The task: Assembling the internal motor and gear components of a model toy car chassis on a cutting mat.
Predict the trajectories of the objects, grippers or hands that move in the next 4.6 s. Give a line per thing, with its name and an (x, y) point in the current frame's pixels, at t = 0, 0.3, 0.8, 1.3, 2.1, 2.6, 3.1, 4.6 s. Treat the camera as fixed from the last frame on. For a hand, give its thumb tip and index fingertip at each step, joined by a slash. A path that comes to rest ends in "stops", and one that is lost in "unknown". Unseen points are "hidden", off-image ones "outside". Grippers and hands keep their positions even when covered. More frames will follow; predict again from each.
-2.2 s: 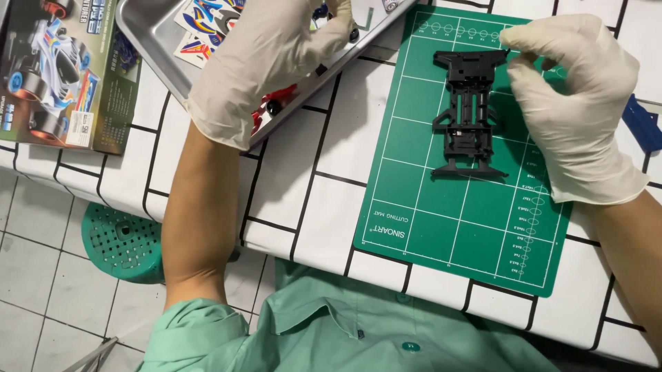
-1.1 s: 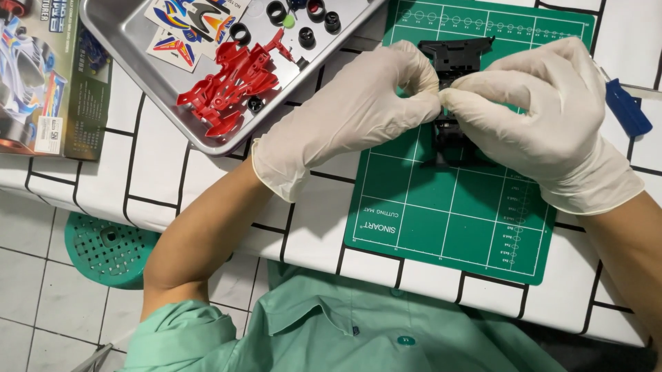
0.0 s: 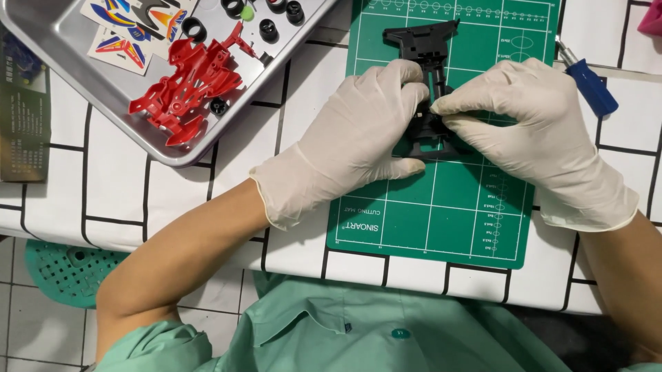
left hand: (418, 170)/(419, 97) (415, 168)/(409, 107) (410, 168)/(411, 104) (409, 169)/(414, 102) (409, 169)/(424, 90) (411, 169)/(427, 91) (411, 168)/(427, 88) (411, 166)/(429, 84)
right hand: (439, 109)/(440, 109) (437, 105)/(435, 109) (433, 99)/(431, 105) (435, 105)/(429, 105) (448, 98)/(437, 92) (448, 98)/(436, 97) (442, 98)/(437, 92) (437, 122)/(421, 104)

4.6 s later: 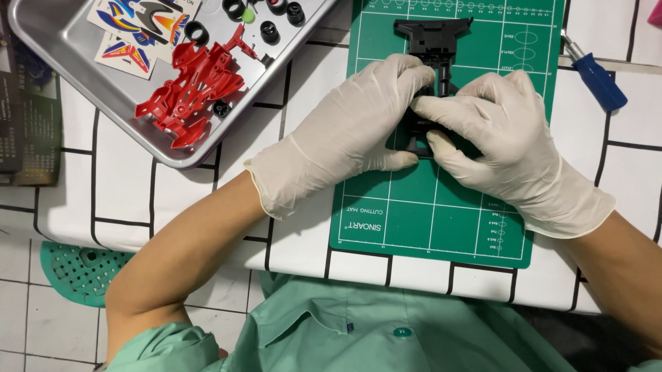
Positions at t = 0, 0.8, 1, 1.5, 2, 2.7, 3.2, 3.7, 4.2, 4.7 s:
left hand: (413, 165)/(430, 82) (413, 165)/(430, 81) (413, 165)/(431, 79) (413, 165)/(430, 79) (413, 164)/(432, 78) (414, 163)/(434, 84) (415, 165)/(434, 78) (416, 170)/(433, 66) (419, 94)/(415, 25) (261, 2)/outside
right hand: (438, 120)/(421, 102) (450, 114)/(423, 104) (449, 114)/(423, 105) (443, 110)/(423, 100) (434, 112)/(420, 97) (481, 94)/(445, 71) (479, 97)/(444, 77) (513, 72)/(489, 45) (509, 58)/(496, 34) (505, 58)/(493, 38)

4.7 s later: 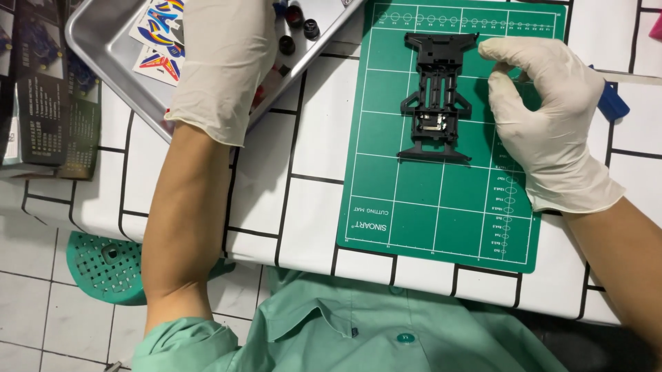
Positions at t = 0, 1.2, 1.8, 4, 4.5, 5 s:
small silver motor with blue end cap: hidden outside (450, 112) (476, 95) (478, 88) (488, 95)
left hand: (279, 19)/(294, 2) (342, 22)/(338, 8) (434, 92)/(478, 66) unknown
right hand: (502, 68)/(490, 49) (504, 70)/(493, 53) (483, 112)/(476, 78) (469, 100)/(473, 79) (465, 101)/(473, 75) (472, 107)/(489, 76)

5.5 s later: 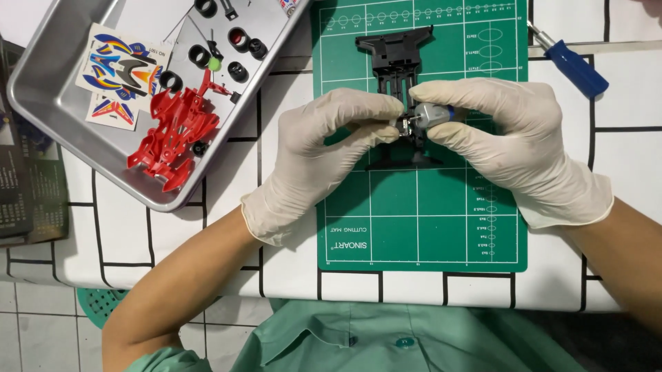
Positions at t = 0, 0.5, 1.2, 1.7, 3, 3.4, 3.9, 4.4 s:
small silver motor with blue end cap: (433, 115) (424, 122) (422, 119) (422, 124) (414, 144) (414, 148) (412, 151) (412, 156)
tiny white pinion gear: (394, 123) (395, 124) hidden hidden (394, 151) (392, 156) stops
left hand: (397, 133)/(392, 113) (399, 132)/(392, 117) (395, 135)/(395, 117) (394, 132)/(389, 120) (397, 151)/(391, 141) (396, 151)/(390, 141) (391, 150)/(387, 143) (396, 159)/(389, 148)
right hand: (427, 132)/(426, 90) (416, 139)/(418, 96) (412, 136)/(416, 97) (412, 141)/(415, 101) (428, 129)/(409, 114) (422, 136)/(407, 117) (414, 138)/(404, 125) (421, 141)/(401, 123)

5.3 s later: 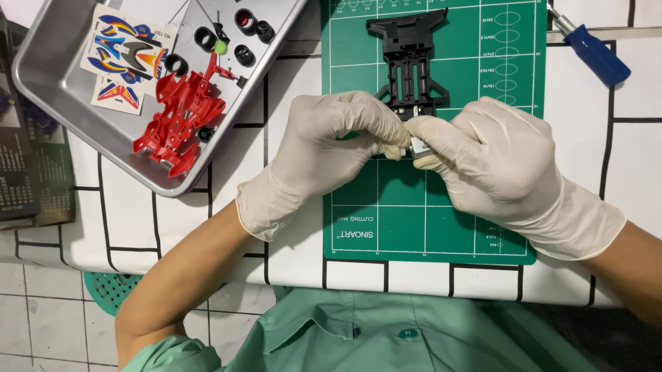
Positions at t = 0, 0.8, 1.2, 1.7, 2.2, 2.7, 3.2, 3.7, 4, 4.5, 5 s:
small silver motor with blue end cap: (421, 146) (429, 148) (426, 142) (422, 146) (437, 133) (430, 139) (430, 127) (423, 116) (422, 119) (429, 100) (406, 109)
tiny white pinion gear: (403, 152) hidden hidden hidden hidden hidden (421, 136) (427, 142) (428, 142) hidden hidden
left hand: (399, 137)/(400, 139) (410, 160)/(445, 78) (408, 149)/(447, 81) (404, 153)/(447, 101) (413, 152)/(450, 83) (415, 151)/(451, 95) (420, 148)/(444, 77) (433, 149)/(422, 79) (436, 150)/(422, 96) (414, 117)/(407, 78) (389, 92)/(398, 79)
right hand: (420, 132)/(413, 117) (425, 154)/(425, 113) (416, 149)/(419, 111) (411, 156)/(415, 125) (428, 147)/(440, 106) (419, 149)/(427, 117) (425, 134)/(435, 97) (437, 131)/(439, 103) (431, 130)/(435, 113) (437, 110)/(440, 93) (412, 108)/(407, 105)

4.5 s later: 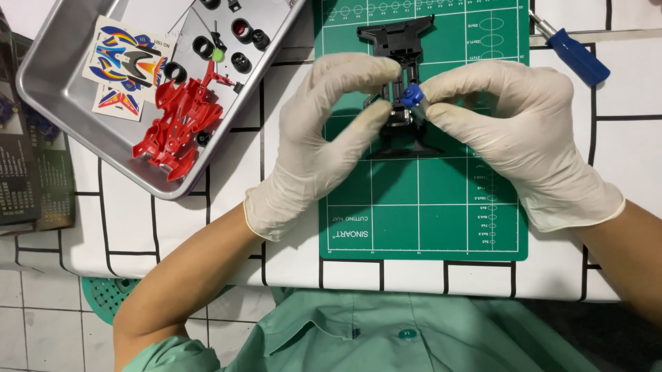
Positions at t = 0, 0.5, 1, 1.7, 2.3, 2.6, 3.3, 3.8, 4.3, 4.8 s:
small silver motor with blue end cap: (414, 100) (393, 110) (393, 114) (395, 116) (395, 117) (395, 117) hidden hidden (394, 119) (397, 119)
left hand: (399, 116)/(390, 79) (375, 93)/(384, 81) (388, 111)/(386, 101) (392, 114)/(386, 108) (391, 113)/(386, 110) (392, 113)/(385, 108) (393, 114)/(386, 109) (392, 115)/(387, 109) (389, 111)/(386, 105) (396, 115)/(384, 107)
right hand: (422, 110)/(424, 93) (399, 109)/(394, 106) (399, 112)/(394, 113) (403, 106)/(395, 117) (400, 109)/(394, 116) (402, 111)/(394, 117) (401, 115)/(396, 119) (402, 116)/(395, 119) (397, 120)/(397, 121) (398, 113)/(403, 106)

